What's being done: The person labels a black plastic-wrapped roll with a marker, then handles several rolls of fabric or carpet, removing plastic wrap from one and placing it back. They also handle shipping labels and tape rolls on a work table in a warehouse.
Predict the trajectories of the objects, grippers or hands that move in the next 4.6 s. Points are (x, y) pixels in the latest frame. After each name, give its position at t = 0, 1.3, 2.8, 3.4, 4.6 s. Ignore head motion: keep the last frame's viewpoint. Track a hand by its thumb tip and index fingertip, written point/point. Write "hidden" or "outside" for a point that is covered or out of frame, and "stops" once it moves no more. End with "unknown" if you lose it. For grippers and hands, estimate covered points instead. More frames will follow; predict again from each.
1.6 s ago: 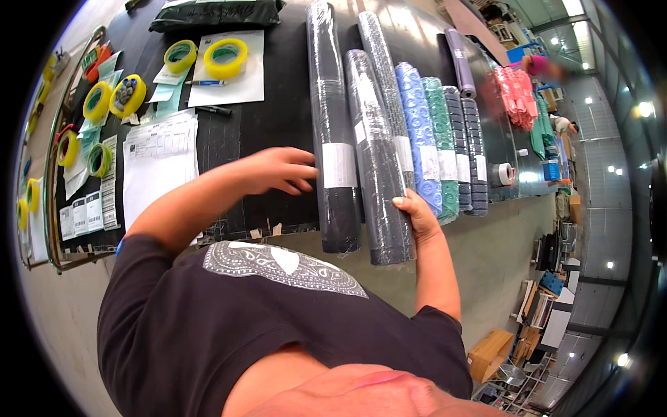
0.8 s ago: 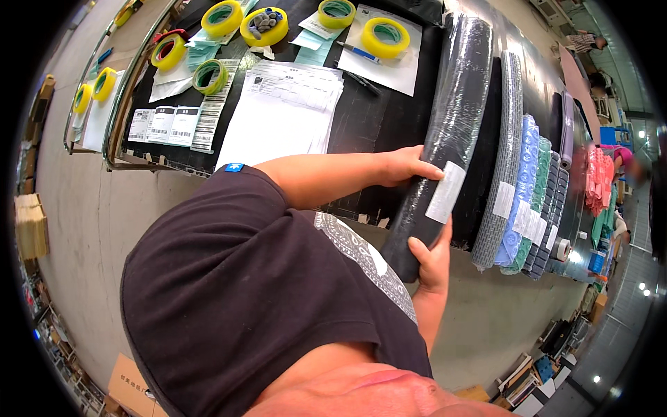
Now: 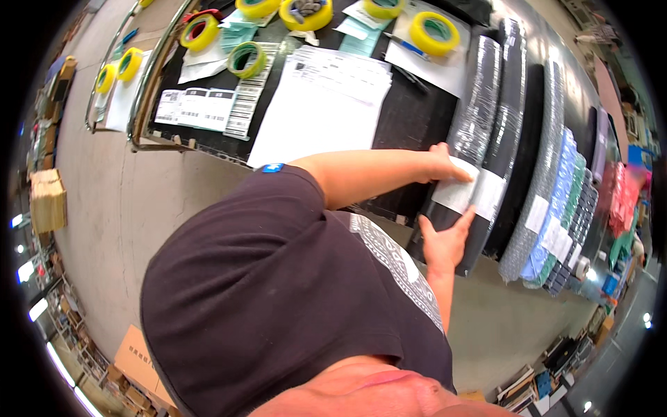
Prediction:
short black plastic-wrapped roll: (465, 151) (457, 15) stops
thin yellow-green tape roll: (382, 5) (382, 5) outside (384, 1) outside
long blue-backed barcode label strip: (360, 40) (360, 40) (360, 40) (360, 40) (358, 22)
small stack of blue-backed labels: (362, 17) (362, 17) (362, 17) (356, 13) outside
left hand: (468, 181)/(445, 154) (304, 166)/(306, 145) (342, 46)/(345, 44) (339, 53)/(342, 50) (330, 18)/(328, 8)
right hand: (424, 219)/(477, 208) (392, 175)/(415, 143) (380, 13)/(374, 6) (375, 24)/(363, 11) (395, 3)/outside

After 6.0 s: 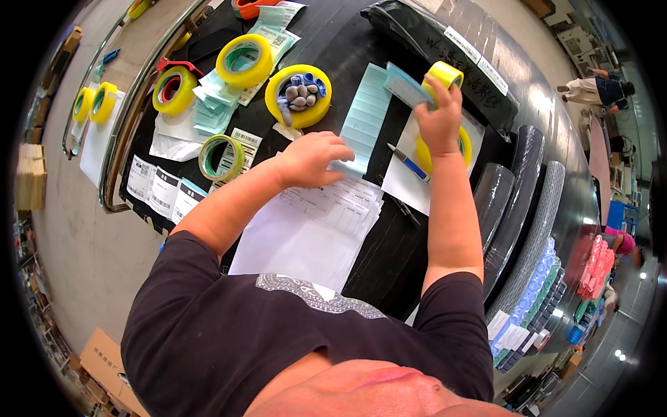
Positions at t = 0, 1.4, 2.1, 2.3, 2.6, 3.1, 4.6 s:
thin yellow-green tape roll: (443, 79) (432, 90) (400, 106) stops
long blue-backed barcode label strip: (365, 120) (372, 65) (304, 176) (303, 181) (302, 182) (296, 184) (315, 220)
small stack of blue-backed labels: (406, 87) (403, 82) (373, 122) stops
left hand: (341, 166)/(350, 154) (327, 36)/(334, 19) (261, 205)/(271, 201) (258, 215)/(268, 210) (251, 219)/(265, 213) (247, 219)/(262, 210) (302, 198)/(308, 176)
right hand: (424, 103)/(424, 78) (405, 104)/(409, 88) (336, 164)/(341, 159) (340, 167)/(348, 157) (356, 157)/(364, 146) (358, 132)/(336, 117) (373, 186)/(370, 181)

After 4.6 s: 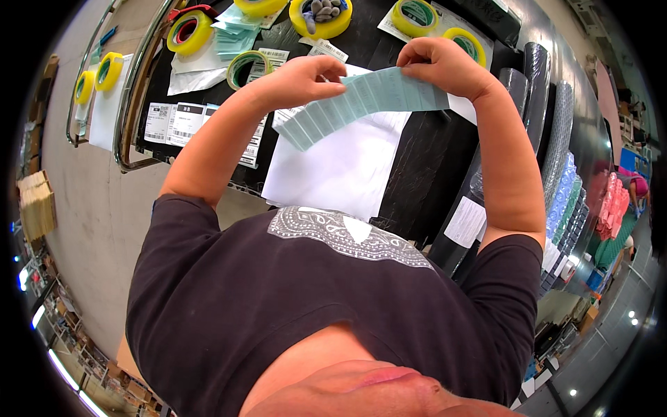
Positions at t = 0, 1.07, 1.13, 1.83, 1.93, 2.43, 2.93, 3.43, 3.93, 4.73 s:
long blue-backed barcode label strip: (360, 96) (438, 118) (440, 118) (409, 52) (412, 32) (402, 4) (401, 38) (368, 27) (342, 39) (343, 33)
blue and white pen: (433, 67) (433, 67) (433, 67) (433, 67) (433, 67) (433, 67) (433, 67) (433, 67) (433, 67) (443, 81)
left hand: (339, 89)/(341, 74) (440, 93)/(445, 95) (442, 85)/(451, 87) (376, 30)/(395, 37) (380, 6)/(399, 14) outside outside/(332, 1) outside (304, 11)/(313, 7) (316, 40)/(330, 43)
right hand: (407, 70)/(403, 67) (450, 126)/(462, 117) (452, 116)/(462, 112) (380, 81)/(389, 71) (383, 70)/(393, 52) (399, 12)/outside outside outside (455, 100)/(456, 94) (435, 83)/(442, 81)

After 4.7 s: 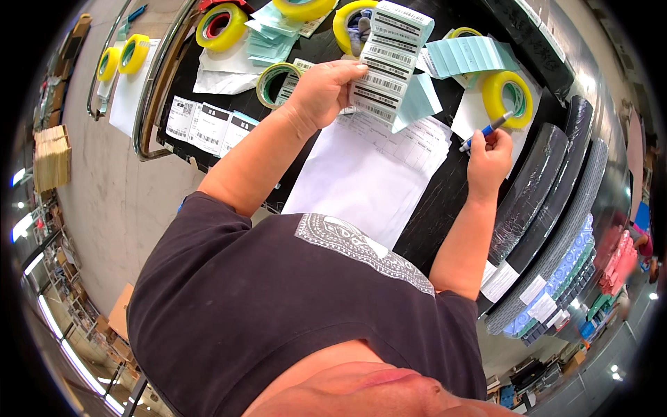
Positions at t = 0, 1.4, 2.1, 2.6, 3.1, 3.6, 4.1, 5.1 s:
long blue-backed barcode label strip: (391, 63) (405, 67) (399, 79) (404, 86) (408, 80) (410, 67) (411, 71) (404, 86)
blue and white pen: (486, 131) (420, 165) (442, 206) (422, 191) (422, 190) (425, 191) (425, 191) (431, 195)
left hand: (361, 66)/(376, 70) (379, 83)/(397, 90) (374, 56)/(387, 59) (385, 64)/(396, 65) (385, 61)/(395, 64) (386, 61)/(395, 67) (387, 62)/(397, 67) (377, 61)/(390, 67)
right hand: (476, 131)/(484, 129) (394, 143)/(405, 129) (429, 190)/(436, 183) (406, 173)/(414, 168) (408, 172)/(415, 167) (411, 175)/(418, 170) (413, 176)/(419, 171) (416, 177)/(421, 174)

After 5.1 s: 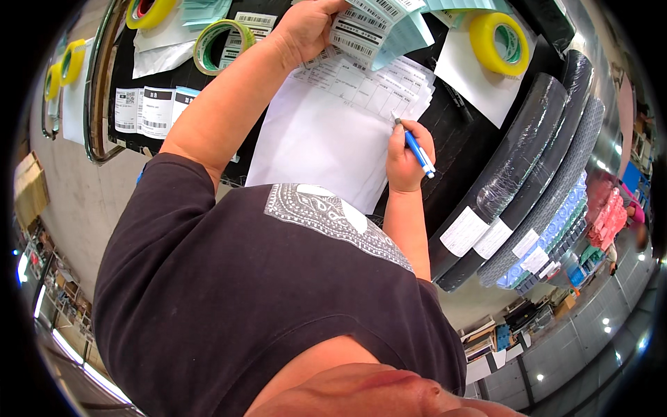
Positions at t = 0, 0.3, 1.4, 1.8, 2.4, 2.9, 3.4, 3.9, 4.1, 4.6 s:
long blue-backed barcode label strip: (375, 26) (376, 26) (424, 38) (444, 47) (428, 31) (401, 11) (385, 37) (384, 22) stops
blue and white pen: (416, 149) (423, 152) (439, 155) (446, 156) stops
small barcode sticker: hidden hidden (411, 104) (430, 101) (432, 77) (418, 68) (432, 27) (499, 193) (490, 196) (490, 197)
left hand: (340, 1)/(357, 6) (340, 0)/(356, 5) (403, 66)/(422, 64) (407, 78)/(414, 63) (404, 74)/(401, 23) (399, 68)/(415, 42) (418, 38)/(415, 31) (500, 190)/(499, 184) (492, 194)/(490, 189) (491, 193)/(489, 186)
right hand: (397, 129)/(402, 125) (400, 131)/(405, 128) (431, 103)/(453, 97) (421, 112)/(445, 89) (422, 85)/(431, 80) (414, 77)/(419, 70) (397, 79)/(413, 77) (471, 222)/(485, 222) (469, 225)/(482, 224) (467, 218)/(481, 213)

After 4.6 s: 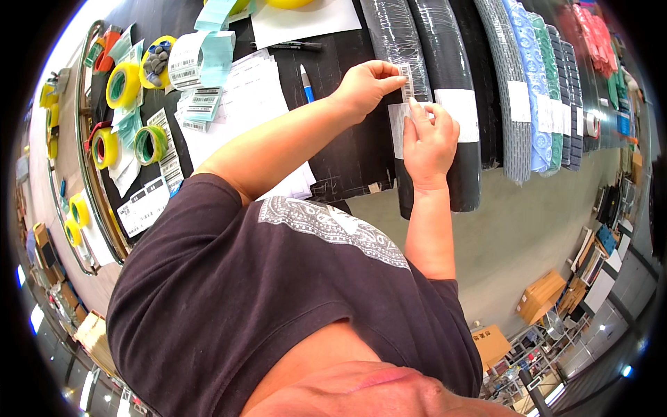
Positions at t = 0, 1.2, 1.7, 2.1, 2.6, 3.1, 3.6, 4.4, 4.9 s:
long blue-backed barcode label strip: (201, 60) (201, 60) (205, 61) (209, 62) (202, 64) (242, 36) (236, 25) (232, 44) (214, 48)
left hand: (404, 79)/(401, 76) (337, 91)/(333, 81) (204, 108)/(182, 92) (211, 104)/(202, 91) (170, 102)/(172, 86) (181, 40)/(181, 25) (195, 0)/outside (205, 8)/outside (189, 20)/(194, 4)
right hand: (409, 121)/(411, 103) (381, 105)/(386, 82) (237, 48)/(246, 36) (224, 46)/(240, 28) (228, 37)/(236, 32) (256, 7)/(254, 8) (245, 2)/(241, 0) (247, 2)/outside (250, 22)/(258, 6)

